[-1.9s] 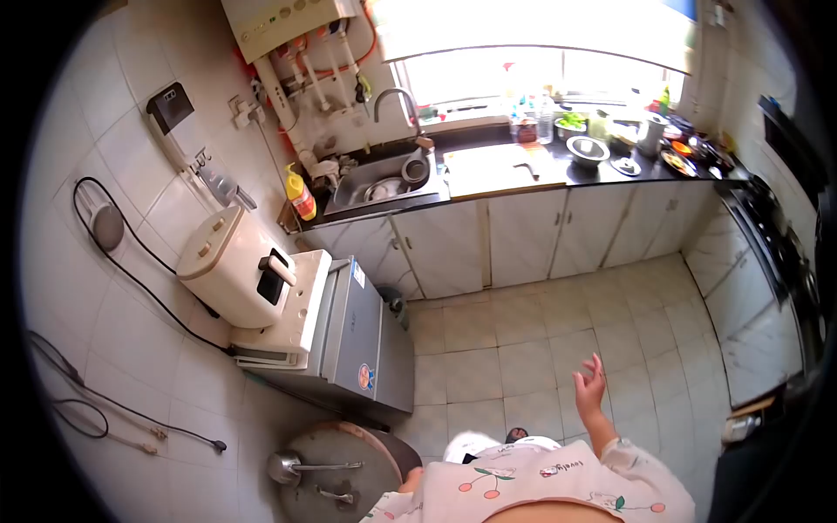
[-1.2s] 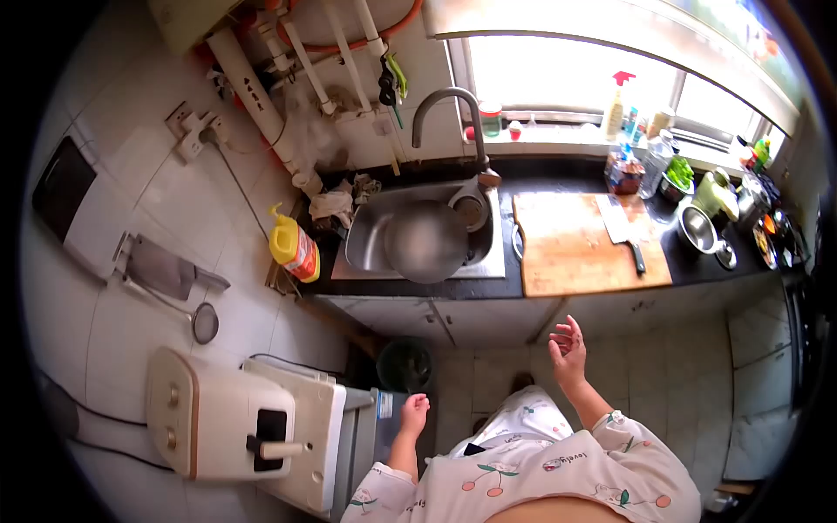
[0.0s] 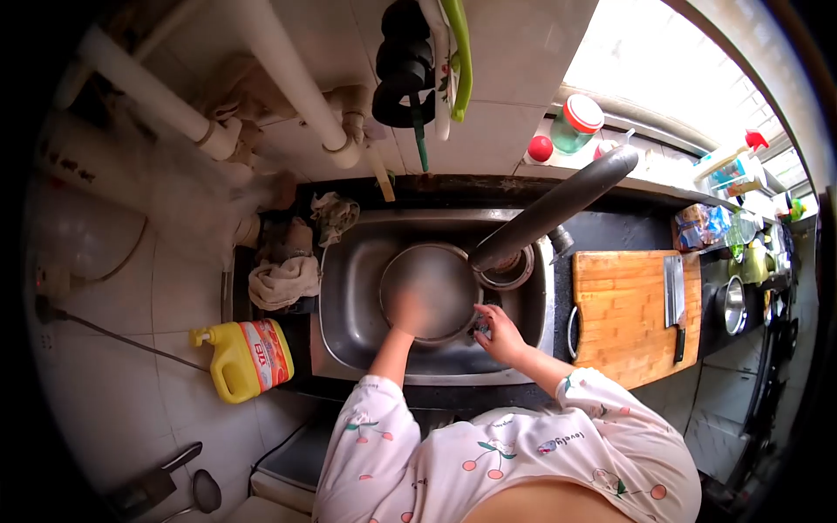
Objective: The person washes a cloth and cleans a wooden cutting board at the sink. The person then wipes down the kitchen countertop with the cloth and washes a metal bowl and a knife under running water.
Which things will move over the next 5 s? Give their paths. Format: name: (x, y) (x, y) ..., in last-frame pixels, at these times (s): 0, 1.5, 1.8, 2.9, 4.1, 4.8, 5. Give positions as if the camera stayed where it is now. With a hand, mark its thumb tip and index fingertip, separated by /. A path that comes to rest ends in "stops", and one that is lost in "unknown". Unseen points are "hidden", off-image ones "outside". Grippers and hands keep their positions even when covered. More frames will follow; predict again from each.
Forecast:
white dishcloth: hidden (415, 283) (422, 296) (426, 318) (423, 279) (430, 306) (425, 299)
left hand: (427, 293)/(424, 281) (399, 290)/(421, 295) (409, 299)/(427, 304) (423, 296)/(437, 298) (419, 279)/(412, 259) (421, 287)/(421, 287) (421, 281)/(421, 285)
right hand: (479, 333)/(477, 307) (421, 313)/(424, 285) (396, 305)/(412, 307) (410, 287)/(414, 286) (446, 278)/(421, 292) (422, 322)/(420, 321) (423, 327)/(422, 323)

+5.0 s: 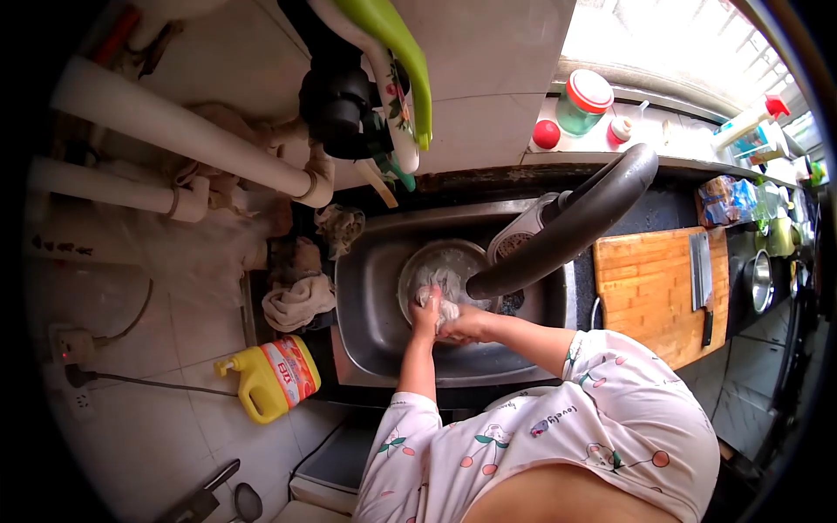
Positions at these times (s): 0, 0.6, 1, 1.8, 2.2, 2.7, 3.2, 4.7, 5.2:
white dishcloth: (439, 306) (433, 322) (444, 304) (449, 301) (384, 300) (310, 283) (302, 279) stops
black-handled cleaver: (701, 280) (701, 280) (701, 280) (701, 280) (701, 280) (701, 280) (701, 280) (738, 284) (733, 281)
left hand: (435, 286)/(437, 289) (414, 324)/(429, 298) (452, 288)/(450, 300) (449, 291)/(439, 287) (343, 318)/(333, 306) (268, 305)/(252, 304) (441, 351)/(441, 337) (599, 386)/(589, 387) (609, 381)/(607, 387)
right hand: (440, 334)/(440, 329) (430, 319)/(433, 336) (433, 337)/(439, 336) (447, 322)/(458, 299) (467, 333)/(476, 294) (492, 335)/(491, 329) (510, 343)/(506, 334) (737, 325)/(745, 318) (726, 315)/(720, 322)

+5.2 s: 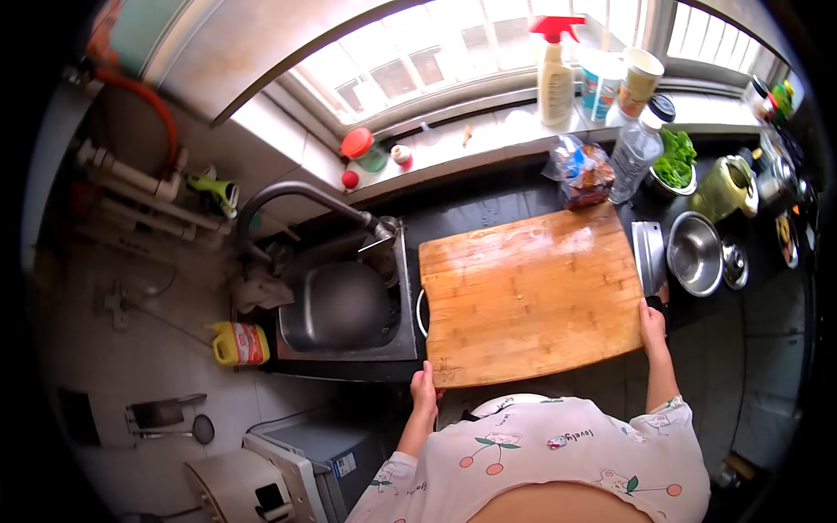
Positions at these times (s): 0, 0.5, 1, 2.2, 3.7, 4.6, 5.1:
wooden cutting board: (530, 298) (497, 319) (354, 370) (224, 319) stops
left hand: (427, 361)/(437, 372) (360, 374)/(387, 382) (250, 407)/(273, 397) (201, 349)/(207, 351) (198, 341)/(207, 338) stops
right hand: (641, 306)/(641, 315) (615, 348)/(613, 345) (475, 354)/(473, 353) (355, 262)/(374, 255) (315, 282)/(305, 287) (339, 278)/(329, 283) (243, 327)/(239, 323)

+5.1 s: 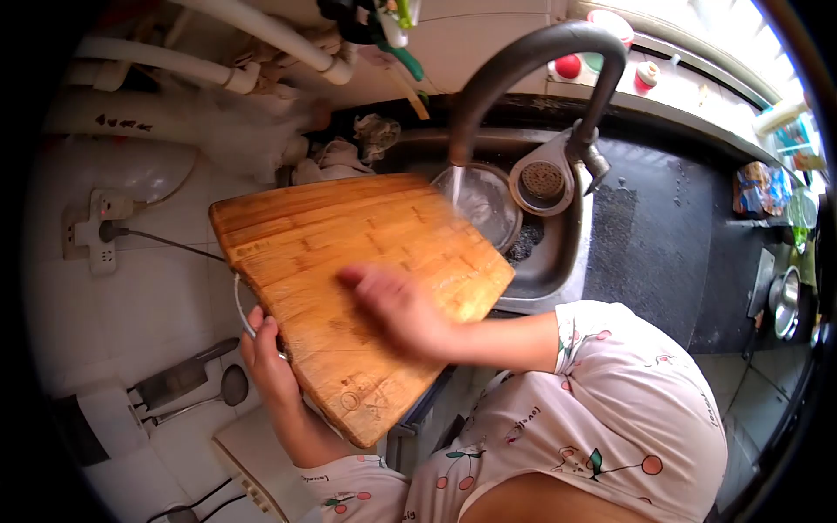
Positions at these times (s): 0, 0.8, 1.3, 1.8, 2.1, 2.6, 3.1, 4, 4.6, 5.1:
right hand: (374, 284)/(356, 272) (469, 188)/(449, 195) (373, 320)/(360, 280) (478, 268)/(481, 248) (482, 201)/(468, 204) (356, 229)/(342, 221) (449, 206)/(451, 202) (290, 221)/(296, 190) (463, 193)/(449, 195) (415, 246)/(417, 215)

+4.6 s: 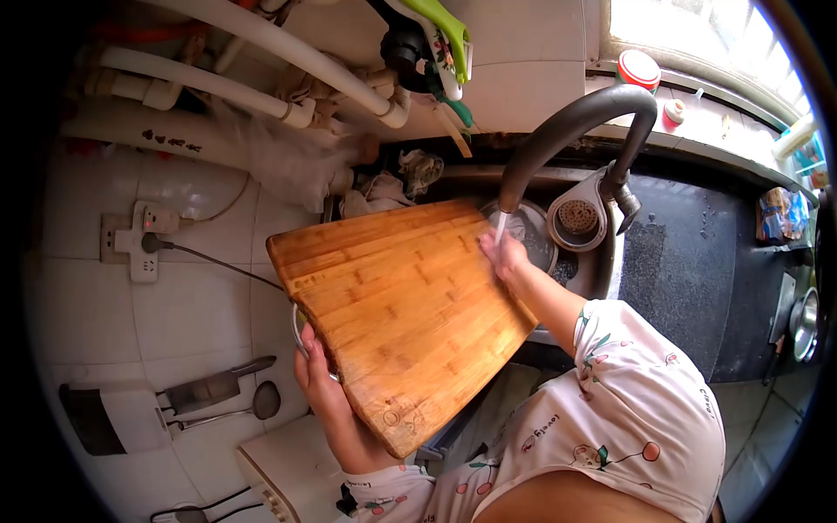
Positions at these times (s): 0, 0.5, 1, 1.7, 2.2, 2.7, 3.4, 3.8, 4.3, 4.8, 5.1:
wooden cutting board: (403, 311) (408, 310) (374, 342) (390, 437) (381, 428) (384, 424) (415, 406) (428, 396) (437, 396) (444, 396) (446, 396)
beige rag: hidden hidden hidden hidden (315, 115) (302, 94) (382, 456) (373, 471) (382, 371) (463, 286) (543, 318)
left hand: (305, 341)/(312, 320) (318, 351)/(312, 326) (271, 405)/(244, 366) (304, 515)/(270, 483) (305, 504)/(278, 478) (309, 485)/(285, 462) (362, 468)/(350, 456) (384, 470)/(382, 464) (394, 473)/(399, 473) stops
right hand: (503, 229)/(490, 231) (458, 280)/(461, 251) (608, 227)/(623, 207) (515, 302)/(524, 261) (499, 346)/(504, 320) (303, 108)/(325, 77) (419, 453)/(398, 436) (394, 486)/(361, 471) (399, 382)/(382, 373) (464, 289)/(463, 269) (544, 318)/(543, 297)

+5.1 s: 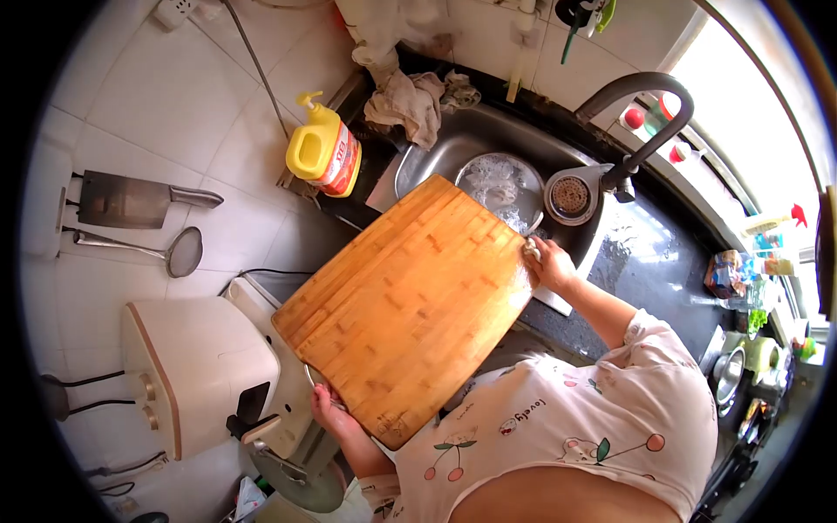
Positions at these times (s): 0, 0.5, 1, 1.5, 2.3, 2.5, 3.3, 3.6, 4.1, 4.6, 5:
wooden cutting board: (408, 307) (409, 298) (404, 303) (404, 298) (225, 332) (209, 273) (228, 144) (247, 114) (269, 105) stops
beige rag: (531, 255) (374, 415) (506, 278) (534, 239) (400, 307) (357, 302) (371, 286) (468, 256) (540, 261) (555, 326) (635, 310)
left hand: (315, 385)/(323, 386) (313, 384)/(321, 385) (318, 384)/(321, 386) (316, 383)/(322, 383) (66, 358)/(75, 360) (65, 251)/(72, 256) (152, 82)/(154, 85) (169, 55)/(169, 55) (452, 166)/(451, 145) (532, 295)/(533, 302) (615, 337)/(609, 325)
right hand: (530, 257)/(533, 239) (410, 437)/(376, 428) (507, 292)/(494, 268) (526, 240)/(530, 241) (391, 307)/(392, 309) (346, 298)/(347, 304) (368, 288)/(360, 280) (466, 258)/(452, 247) (537, 274)/(538, 235) (599, 325)/(610, 304) (646, 304)/(644, 286)

